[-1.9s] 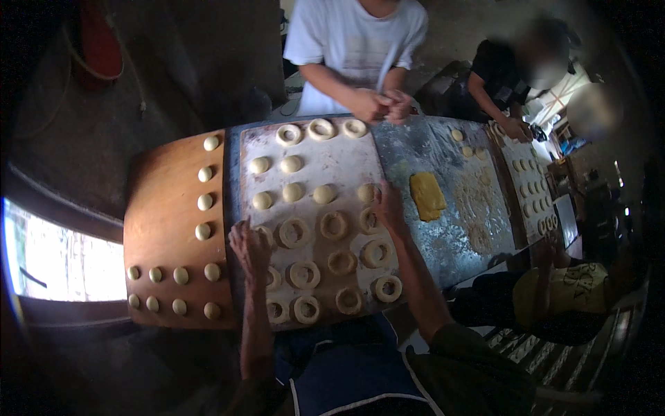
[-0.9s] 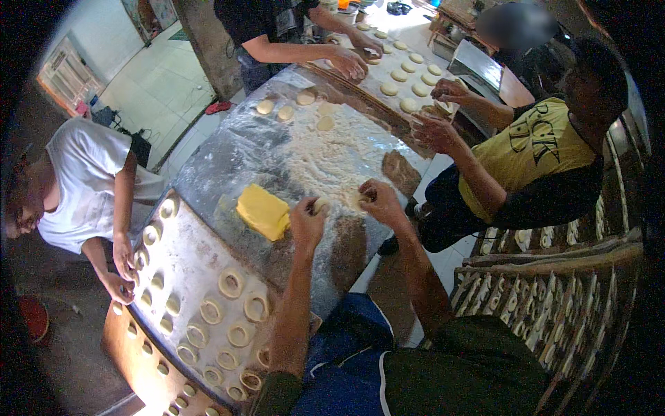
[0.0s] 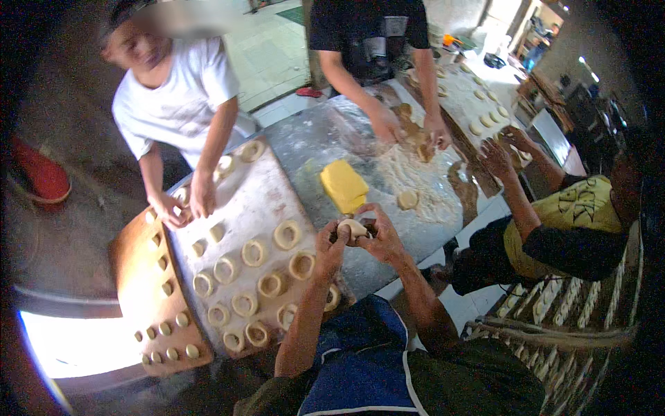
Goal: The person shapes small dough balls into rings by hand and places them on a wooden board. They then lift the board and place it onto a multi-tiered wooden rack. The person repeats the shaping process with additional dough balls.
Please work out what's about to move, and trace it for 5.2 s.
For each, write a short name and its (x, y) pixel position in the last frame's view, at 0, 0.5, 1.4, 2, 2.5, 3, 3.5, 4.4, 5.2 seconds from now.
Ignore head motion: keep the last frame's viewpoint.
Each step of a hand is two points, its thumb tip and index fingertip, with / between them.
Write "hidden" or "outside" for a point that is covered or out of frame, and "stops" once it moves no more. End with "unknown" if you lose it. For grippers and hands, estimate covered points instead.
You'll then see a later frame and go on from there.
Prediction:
small dough piece: (353, 228) (284, 266) (263, 285) (287, 246) (276, 197) stops
small dough piece: (408, 198) (408, 198) (408, 198) (408, 198) (408, 198) (406, 202) (358, 223) (297, 269) (278, 281)
left hand: (348, 227)/(347, 219) (264, 257)/(267, 250) (248, 267)/(263, 270) (269, 235)/(285, 241) (256, 197)/(253, 196) (298, 203)/(290, 197) (355, 229)/(355, 225) (281, 264)/(284, 258) (263, 266)/(275, 268)
right hand: (355, 236)/(360, 214) (291, 239)/(289, 259) (263, 265)/(274, 282) (289, 231)/(290, 243) (281, 201)/(291, 176) (412, 201)/(416, 189) (361, 228)/(363, 209) (295, 253)/(299, 247) (267, 261)/(270, 279)

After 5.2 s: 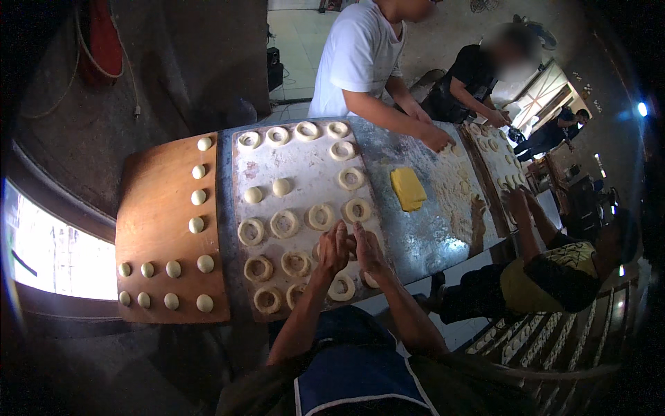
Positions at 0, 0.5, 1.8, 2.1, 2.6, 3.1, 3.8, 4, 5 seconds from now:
small dough piece: (350, 245) (358, 226) (321, 183) stops
small dough piece: (282, 187) (282, 187) hidden (309, 179) (383, 199) (437, 216) (367, 207) (340, 214) (285, 237)
small dough piece: (253, 194) (253, 194) hidden (265, 194) (445, 206) (450, 215) stops
left hand: (343, 227)/(344, 235) (346, 212)/(349, 218) (250, 201)/(239, 196) (265, 192)/(253, 188) (442, 210)/(441, 196) (431, 209)/(427, 211) (357, 204)/(359, 206) (337, 213)/(340, 217) (277, 219)/(284, 225)
right hand: (359, 221)/(345, 242) (361, 207)/(353, 222) (265, 189)/(272, 182) (311, 179)/(309, 169) (452, 224)/(455, 221) (436, 215)/(438, 218) (385, 206)/(377, 206) (353, 205)/(344, 214) (288, 220)/(284, 234)

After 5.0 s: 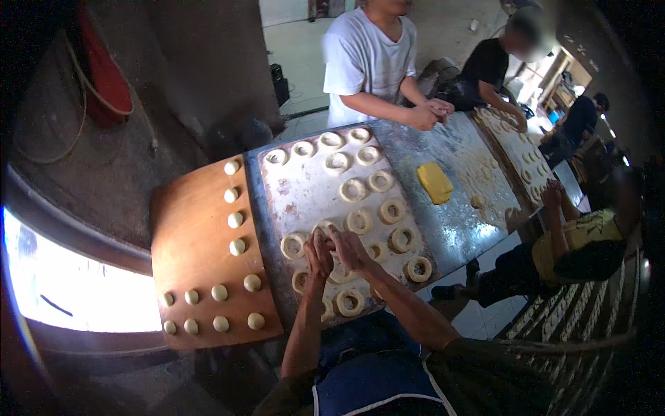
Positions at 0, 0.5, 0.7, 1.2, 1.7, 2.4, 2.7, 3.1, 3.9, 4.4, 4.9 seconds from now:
small dough piece: (328, 245) (324, 229) (315, 199) stops
small dough piece: (477, 202) (477, 202) (477, 202) (477, 202) (461, 210) (420, 228) (385, 239) (373, 244) (330, 246) (286, 209) (287, 214)
left hand: (317, 230)/(325, 234) (305, 212)/(312, 220) (297, 195)/(299, 202) (337, 226)/(335, 221) (454, 213)/(449, 210) (414, 233)/(409, 221) (375, 227)/(376, 218) (354, 234)/(355, 228) (308, 231)/(322, 236) (266, 199)/(271, 207) (285, 216)/(277, 207)
right hand: (330, 229)/(327, 243) (323, 208)/(322, 224) (317, 203)/(328, 199) (466, 215)/(471, 208) (461, 210)/(466, 204) (418, 215)/(409, 212) (388, 226)/(382, 220) (373, 225)/(369, 233) (325, 229)/(329, 246) (289, 211)/(297, 202) (378, 263)/(381, 252)

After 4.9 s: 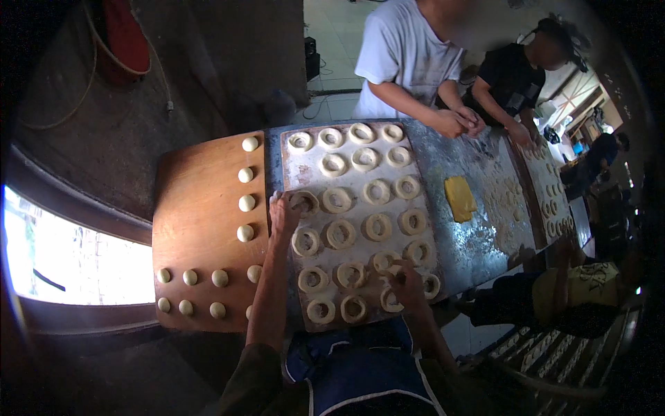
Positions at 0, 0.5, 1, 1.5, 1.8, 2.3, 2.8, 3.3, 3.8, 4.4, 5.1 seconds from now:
flour-dusted wooden board: (359, 220) (359, 220) (359, 220) (359, 220) (359, 220) (377, 309) outside hidden hidden hidden hidden
small dough piece: (407, 187) (407, 187) (407, 187) (407, 187) (407, 187) (459, 305) hidden hidden hidden hidden hidden
small dough piece: (376, 191) (376, 191) (376, 191) (376, 191) (376, 191) (423, 283) hidden hidden hidden hidden hidden
small dough piece: (338, 199) (338, 199) (338, 199) (338, 199) (338, 199) (371, 261) hidden hidden hidden hidden hidden
small dough piece: (302, 203) (302, 204) (302, 204) (302, 204) (302, 204) (329, 242) hidden hidden hidden hidden hidden
left hand: (301, 205)/(293, 194) (301, 226)/(293, 220) (314, 321)/(298, 312) (283, 289)/(288, 286) (262, 296)/(270, 285) (294, 305)/(309, 297) (312, 352)/(351, 347) unknown
right hand: (390, 274)/(395, 263) (441, 280)/(448, 274) (429, 279)/(440, 270) (440, 259)/(448, 245) (445, 290)/(428, 300) outside/(394, 415) unknown

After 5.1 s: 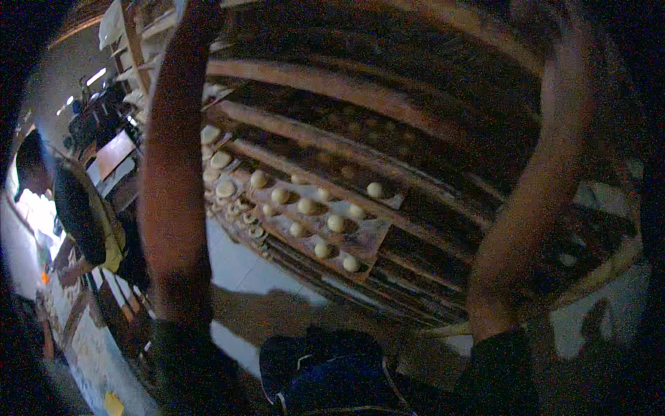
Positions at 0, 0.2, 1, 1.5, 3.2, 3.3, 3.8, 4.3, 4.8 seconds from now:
flour-dusted wooden board: (322, 206) (322, 206) (326, 244) (343, 301) outside stops
small dough piece: (336, 223) (336, 223) (355, 289) (377, 384) outside outside (129, 380) (99, 337) (106, 364)
small dough piece: (306, 206) (306, 206) (315, 275) (339, 384) outside outside (139, 395) (108, 349) (105, 349)
small dough piece: (356, 211) (356, 211) (375, 271) (393, 363) outside stops
small dough piece: (324, 193) (324, 193) (335, 253) (353, 357) outside stops
left hand: outside (230, 183)/(235, 182) (230, 241)/(226, 227) (267, 339)/(263, 329) outside outside outside (108, 346)/(104, 350) (106, 366)/(107, 368)
right hand: (553, 59)/(564, 45) (384, 235)/(398, 221) (386, 323)/(383, 309) (388, 369)/(383, 363) (166, 409)/(160, 410) outside outside (100, 338)/(96, 334) (109, 361)/(103, 353)

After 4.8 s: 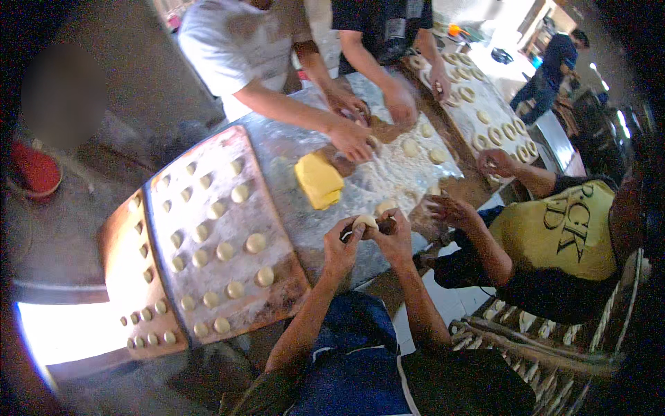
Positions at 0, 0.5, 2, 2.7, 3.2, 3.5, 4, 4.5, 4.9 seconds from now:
small dough piece: (365, 223) (275, 286) (286, 323) (289, 301) (286, 305) (286, 305) (286, 305) (286, 305) hidden
small dough piece: (265, 276) (265, 276) (265, 276) (265, 276) (263, 271) (321, 251) (418, 213) (360, 241) (298, 278)
small dough piece: (235, 289) (235, 289) (235, 289) (235, 289) (235, 289) (234, 291) (379, 234) (376, 227) (376, 227)
left hand: (362, 228)/(359, 219) (267, 287)/(262, 273) (277, 300)/(284, 290) (273, 291)/(274, 286) (262, 302)/(258, 295) (240, 291)/(225, 285) (381, 237)/(376, 225) (359, 243)/(356, 239) (294, 273)/(293, 256)
right hand: (369, 227)/(382, 218) (283, 266)/(280, 258) (279, 323)/(279, 316) (284, 314)/(289, 300) (265, 284)/(258, 271) (268, 292)/(260, 278) (416, 211)/(423, 201) (365, 246)/(376, 235) (305, 276)/(301, 259)

